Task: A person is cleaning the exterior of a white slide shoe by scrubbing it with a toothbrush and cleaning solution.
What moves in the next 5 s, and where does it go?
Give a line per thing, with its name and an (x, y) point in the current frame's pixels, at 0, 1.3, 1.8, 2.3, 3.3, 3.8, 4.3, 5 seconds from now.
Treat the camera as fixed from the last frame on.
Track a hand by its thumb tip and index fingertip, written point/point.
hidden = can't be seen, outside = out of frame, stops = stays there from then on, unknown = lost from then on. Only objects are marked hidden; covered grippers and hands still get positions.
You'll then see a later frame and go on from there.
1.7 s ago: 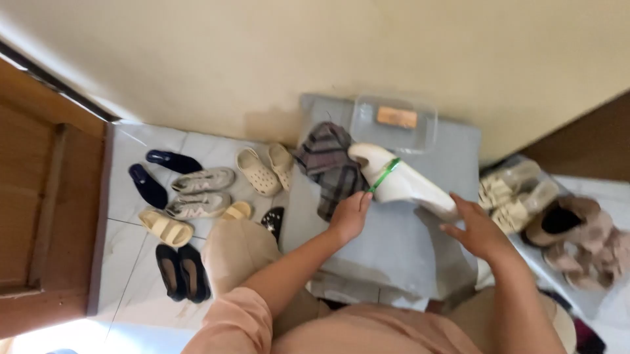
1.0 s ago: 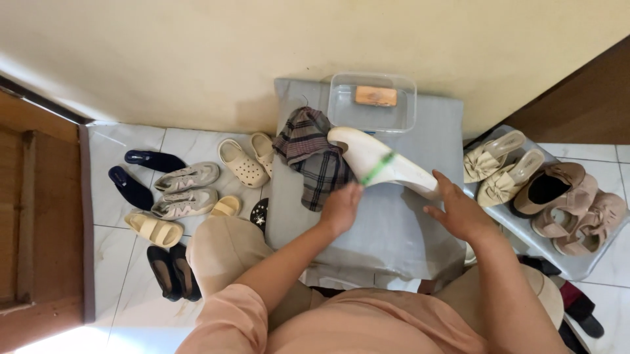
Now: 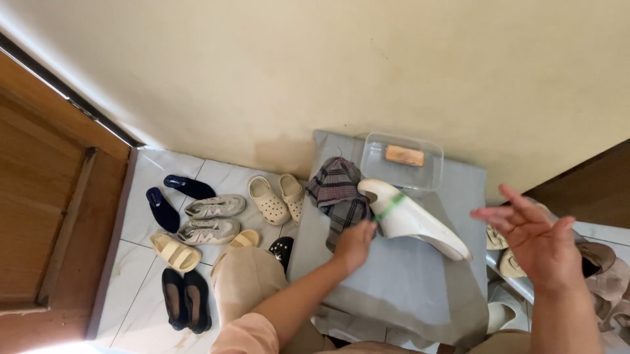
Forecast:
green toothbrush: (386, 211) (397, 227) (387, 214) (380, 204) (407, 237) (409, 248) (398, 236) (374, 196)
left hand: (372, 224)/(370, 240) (381, 238)/(375, 253) (371, 227)/(368, 242) (366, 220)/(360, 238) (390, 247)/(382, 261) (391, 253)/(379, 266) (380, 243)/(373, 254) (366, 215)/(364, 226)
right hand: (571, 219)/(505, 192) (457, 256)/(452, 233) (466, 253)/(461, 228) (528, 277)/(534, 280) (461, 258)/(458, 237) (459, 258)/(457, 235) (446, 260)/(471, 211) (441, 259)/(462, 213)

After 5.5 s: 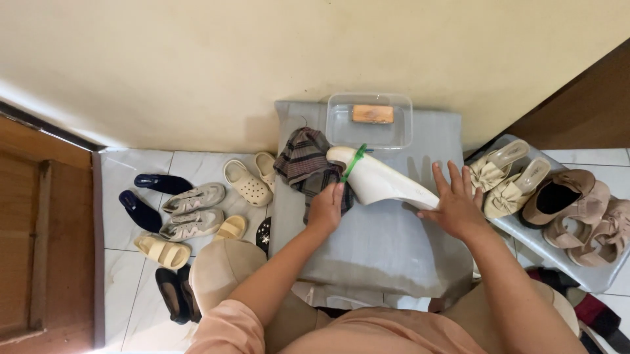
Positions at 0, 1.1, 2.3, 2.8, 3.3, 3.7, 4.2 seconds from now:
green toothbrush: (351, 165) (375, 194) (358, 176) (359, 176) (356, 171) (383, 196) (373, 187)
left hand: (343, 185)/(344, 201) (361, 205)/(357, 221) (348, 194)/(350, 202) (349, 192)/(350, 206) (348, 193)/(349, 204) (366, 209)/(363, 221) (359, 200)/(357, 213)

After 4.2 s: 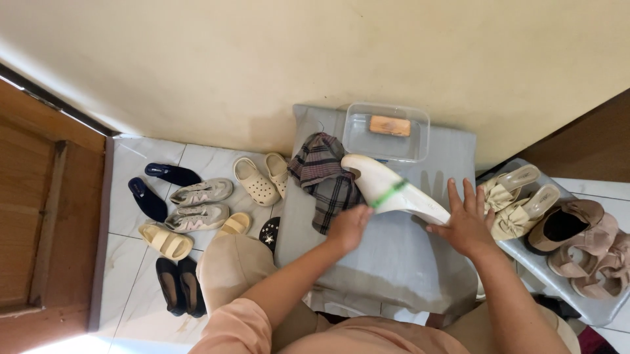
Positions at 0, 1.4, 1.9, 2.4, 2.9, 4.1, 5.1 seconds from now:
white slide shoe: (393, 190) (395, 203) (394, 204) (394, 205) (389, 202) (395, 204) (394, 206)
green toothbrush: (384, 197) (354, 137) (359, 135) (351, 136) (345, 134) (366, 186) (378, 195)
left hand: (369, 208)/(366, 221) (343, 132)/(339, 137) (346, 132)/(342, 136) (338, 141)/(335, 141) (332, 146)/(330, 145) (345, 202)/(358, 186) (352, 212)/(365, 198)
right hand: (427, 228)/(452, 182) (430, 224)/(441, 198) (434, 218)/(450, 188) (434, 234)/(442, 194) (433, 246)/(436, 199) (444, 235)/(448, 201) (438, 252)/(448, 212)

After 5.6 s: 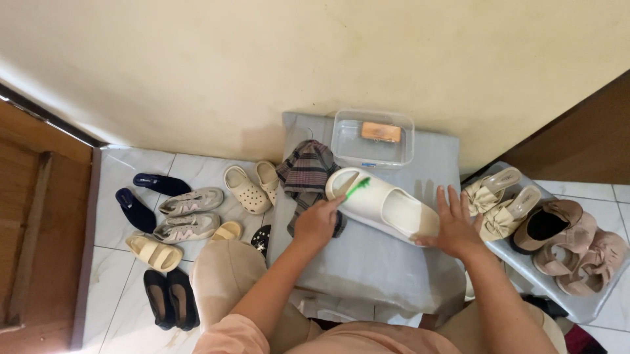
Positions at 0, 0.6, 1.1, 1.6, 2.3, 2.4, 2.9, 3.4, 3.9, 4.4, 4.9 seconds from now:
green toothbrush: (350, 192) (361, 196) (346, 190) (364, 202) (363, 200) (359, 200) (344, 190) (364, 204) (357, 197) (350, 195) (358, 197)
left hand: (333, 214)/(346, 198) (340, 217)/(352, 203) (331, 211)/(343, 199) (341, 219)/(354, 205) (338, 222)/(350, 206) (336, 221)/(349, 204) (326, 216)/(338, 200) (340, 226)/(354, 210) (337, 221)/(350, 205) (333, 216)/(344, 202) (338, 219)/(345, 216)
right hand: (416, 242)/(440, 190) (414, 246)/(431, 201) (416, 247)/(433, 197) (415, 248)/(431, 197) (415, 248)/(432, 193) stops

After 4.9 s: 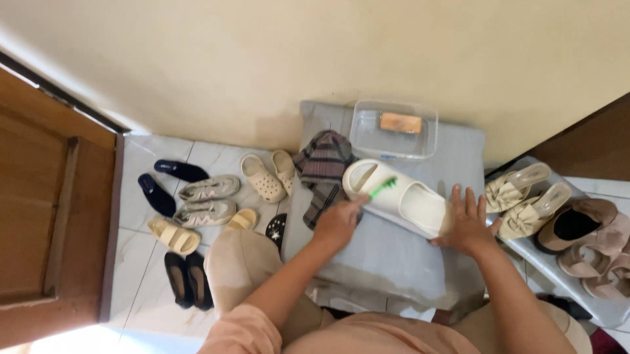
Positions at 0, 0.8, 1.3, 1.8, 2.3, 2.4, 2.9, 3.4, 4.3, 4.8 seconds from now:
green toothbrush: (376, 192) (367, 185) (376, 193) (366, 189) (378, 194) (370, 191) (378, 183) (380, 188) (375, 211) (375, 202)
left hand: (354, 214)/(362, 210) (348, 207)/(360, 192) (352, 210)/(366, 197) (349, 207)/(360, 200) (350, 214)/(363, 200) (348, 210)/(361, 195) (353, 198)/(368, 185) (357, 209)/(372, 194) (356, 232)/(362, 214) (355, 223)/(363, 207)

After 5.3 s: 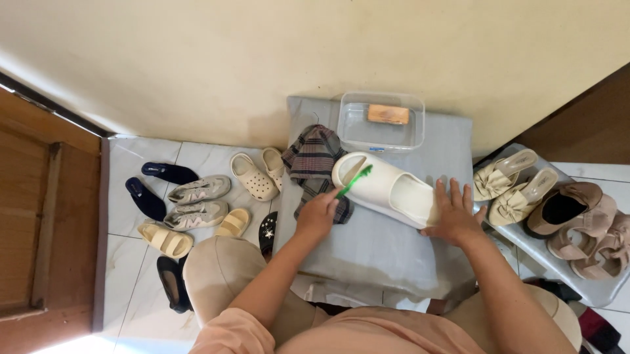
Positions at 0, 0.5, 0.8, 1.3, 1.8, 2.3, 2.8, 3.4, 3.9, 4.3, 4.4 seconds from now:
green toothbrush: (351, 183) (368, 196) (368, 198) (347, 177) (360, 125) (358, 131) (353, 117) (359, 106) (344, 130) (339, 140) (339, 142)
left hand: (337, 202)/(342, 190) (347, 211)/(353, 199) (346, 212)/(351, 199) (332, 196)/(337, 181) (345, 132)/(349, 135) (343, 130)/(342, 128) (345, 130)/(344, 122) (350, 131)/(352, 101) (325, 145)/(327, 137) (318, 162)/(323, 140) (320, 159)/(323, 144)
right hand: (424, 234)/(440, 183) (424, 234)/(439, 183) (424, 234)/(440, 183) (424, 233)/(439, 181) (448, 206)/(478, 159) (450, 206)/(477, 159) (474, 177)/(523, 141) (472, 178)/(519, 143) (470, 183)/(510, 147) (465, 193)/(495, 158) (464, 194)/(494, 159)

